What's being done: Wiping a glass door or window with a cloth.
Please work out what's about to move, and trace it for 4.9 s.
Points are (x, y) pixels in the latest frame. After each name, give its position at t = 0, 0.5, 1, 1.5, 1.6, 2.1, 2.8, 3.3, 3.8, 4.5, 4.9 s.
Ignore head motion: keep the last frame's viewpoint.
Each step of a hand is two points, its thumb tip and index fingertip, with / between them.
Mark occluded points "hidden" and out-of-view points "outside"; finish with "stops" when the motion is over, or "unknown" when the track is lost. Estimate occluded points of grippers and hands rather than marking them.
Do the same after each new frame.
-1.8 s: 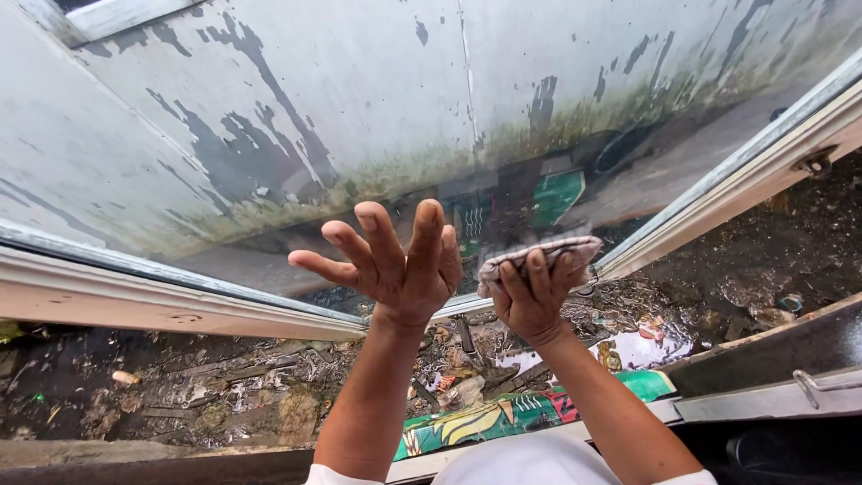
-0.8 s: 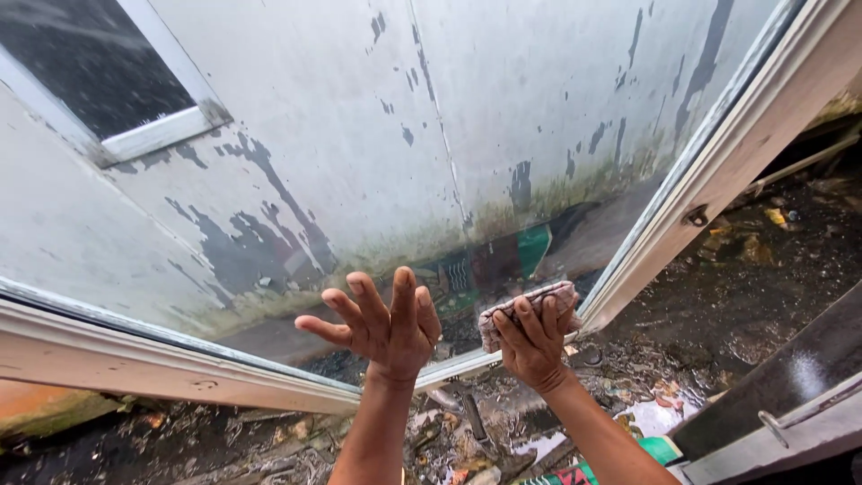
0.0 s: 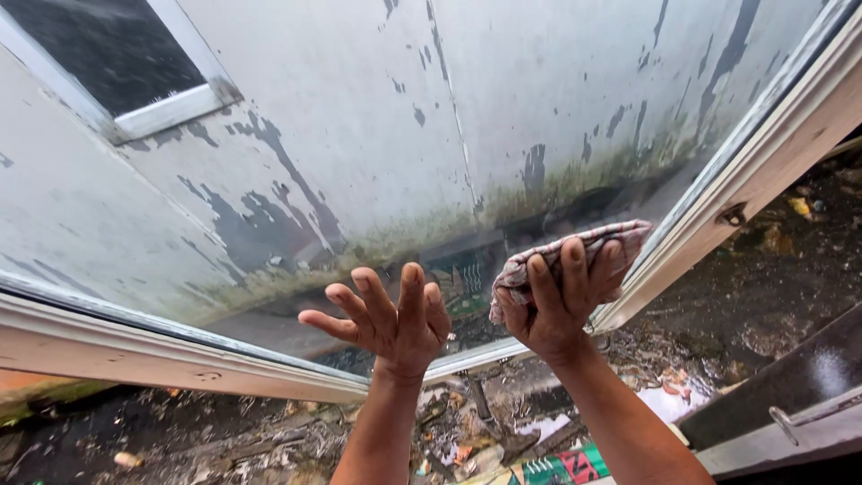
red checked cloth: (568, 264) (553, 315) (551, 313) (546, 226) (545, 202) (528, 201) (544, 300) (510, 246) (466, 128) (504, 309) (502, 311)
left hand: (429, 290)/(409, 262) (421, 286)/(400, 255) (426, 280)/(404, 250) (433, 276)/(416, 248) (433, 276)/(417, 249) (420, 281)/(405, 260) (359, 329)/(334, 316) (373, 318)/(348, 305) (385, 314)/(365, 303) stops
right hand: (510, 293)/(536, 255) (510, 334)/(527, 311) (524, 322)/(519, 308) (496, 258)/(493, 223) (485, 240)/(497, 193) (457, 243)/(468, 180) (507, 325)/(510, 298) (451, 281)/(462, 239) (380, 194)/(406, 61) (473, 331)/(479, 305) (471, 330)/(475, 306)

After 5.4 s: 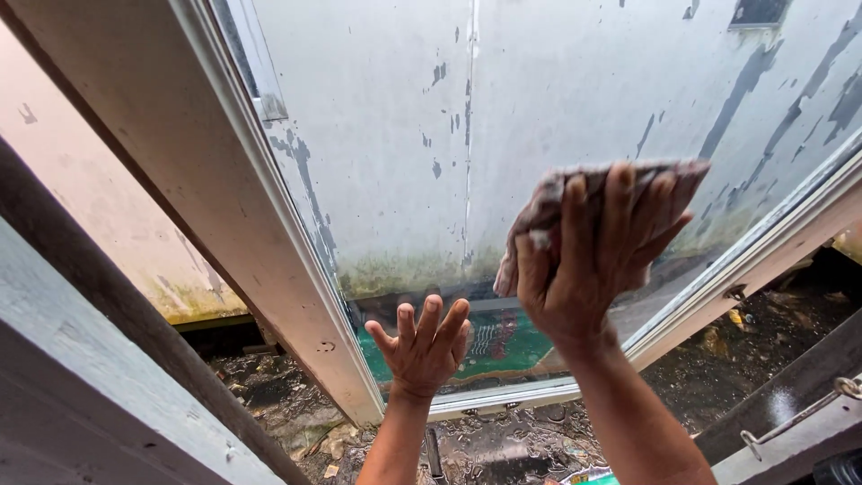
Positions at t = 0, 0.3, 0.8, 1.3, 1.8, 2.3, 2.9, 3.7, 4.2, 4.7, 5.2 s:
red checked cloth: (599, 218) (608, 197) (549, 327) (533, 360) (592, 239) (588, 246) (526, 362) (584, 245) (551, 305) (511, 383) (517, 368)
right hand: (533, 238)/(578, 186) (541, 226)/(597, 165) (514, 347)/(536, 316) (505, 374)/(513, 351) (527, 259)/(569, 211) (526, 274)/(568, 227) (496, 379)/(509, 355) (520, 264)/(568, 221) (505, 332)/(532, 298) (486, 400)/(486, 379) (496, 380)/(488, 366)

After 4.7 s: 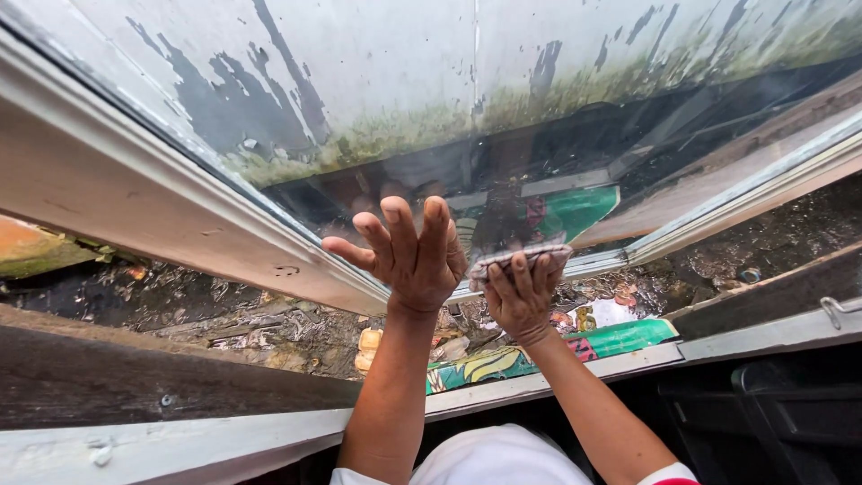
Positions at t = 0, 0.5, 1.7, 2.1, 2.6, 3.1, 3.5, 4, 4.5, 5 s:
red checked cloth: (520, 264) (528, 249) (635, 31) (568, 86) (459, 241) (470, 194) (486, 32) (455, 197) (450, 254) (448, 247)
left hand: (441, 216)/(432, 198) (450, 207)/(445, 184) (728, 154)/(702, 0) (613, 181)/(642, 80) (492, 250)/(484, 234) (507, 208)/(495, 177) (595, 111)/(552, 10) (534, 224)/(504, 186) (488, 260)/(484, 247) (486, 252)/(480, 234)
right hand: (490, 281)/(491, 262) (502, 262)/(493, 248) (849, 46)/outside outside (690, 27)/outside (587, 118)/(604, 67) (595, 147)/(664, 77) (590, 164)/(667, 107) (591, 153)/(667, 86) (552, 202)/(587, 155)

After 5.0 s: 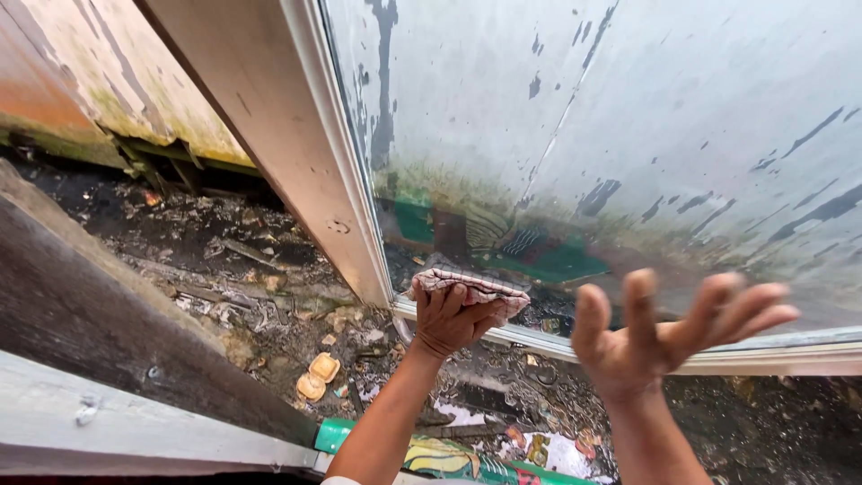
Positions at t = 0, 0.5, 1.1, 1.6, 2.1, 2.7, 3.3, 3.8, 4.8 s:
red checked cloth: (470, 294) (497, 260) (456, 316) (468, 308) (566, 214) (508, 269) (458, 316) (510, 281) (477, 294)
left hand: (500, 313)/(505, 295) (542, 303)/(542, 271) (477, 333)/(482, 328) (497, 329)/(502, 311) (631, 296)/(636, 224) (564, 317)/(559, 279) (489, 336)/(493, 326) (553, 322)/(561, 297) (517, 323)/(516, 303)
right hand: (593, 294)/(645, 269) (592, 304)/(618, 274) (594, 296)/(614, 289) (593, 299)/(621, 272) (598, 307)/(626, 285) (592, 321)/(618, 291) (595, 308)/(617, 277) (598, 318)/(630, 293) (607, 317)/(637, 287)

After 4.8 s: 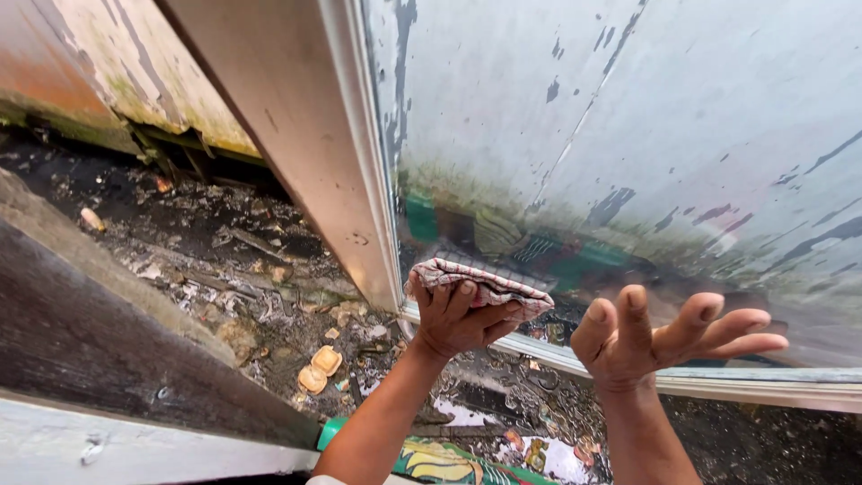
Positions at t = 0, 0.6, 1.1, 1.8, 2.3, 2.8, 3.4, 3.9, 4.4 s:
red checked cloth: (480, 288) (491, 282) (594, 159) (488, 274) (487, 290) (582, 184) (522, 252) (468, 305) (456, 312)
left hand: (519, 319)/(518, 298) (527, 313)/(534, 291) (671, 248)/(672, 166) (534, 309)/(531, 275) (519, 314)/(525, 293) (662, 256)/(653, 174) (566, 311)/(566, 259) (499, 320)/(497, 306) (470, 332)/(476, 318)
right hand: (608, 312)/(639, 281) (616, 304)/(643, 275) (622, 308)/(650, 282) (632, 302)/(651, 276) (621, 297)/(662, 277) (622, 308)/(666, 290) (618, 313)/(660, 288) (615, 307)/(653, 287) (612, 303)/(652, 283)

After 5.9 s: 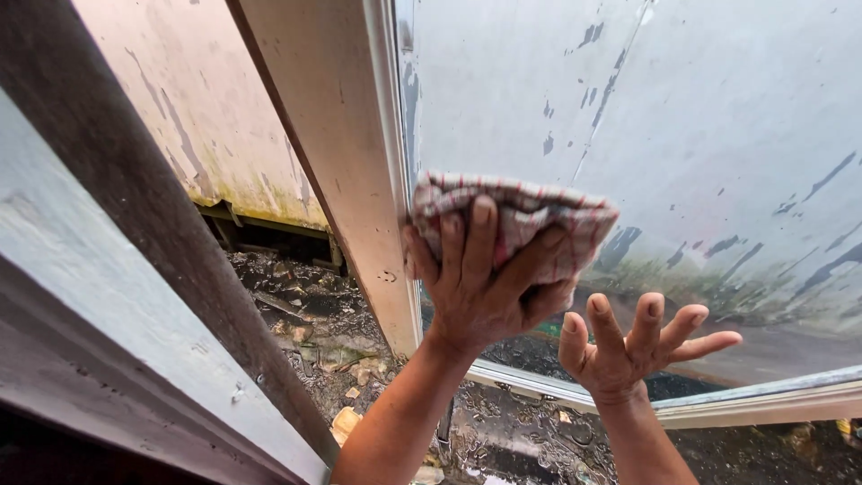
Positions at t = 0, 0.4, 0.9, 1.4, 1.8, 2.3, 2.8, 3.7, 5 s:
red checked cloth: (512, 236) (466, 320) (458, 336) (417, 276) (392, 225) (368, 240) (401, 275) (359, 156) (378, 264)
left hand: (572, 280)/(552, 224) (501, 351)/(499, 328) (471, 347)/(483, 343) (460, 291)/(457, 287) (450, 241)/(432, 205) (430, 258)/(410, 226) (445, 284)/(431, 255) (433, 181)/(398, 124) (432, 278)/(413, 244)
right hand: (573, 317)/(599, 291) (566, 323)/(590, 291) (574, 322)/(599, 293) (586, 332)/(611, 307) (588, 334)/(613, 301) (567, 335)/(590, 293) (526, 287)/(553, 238) (522, 296)/(541, 253) (512, 301)/(537, 257)

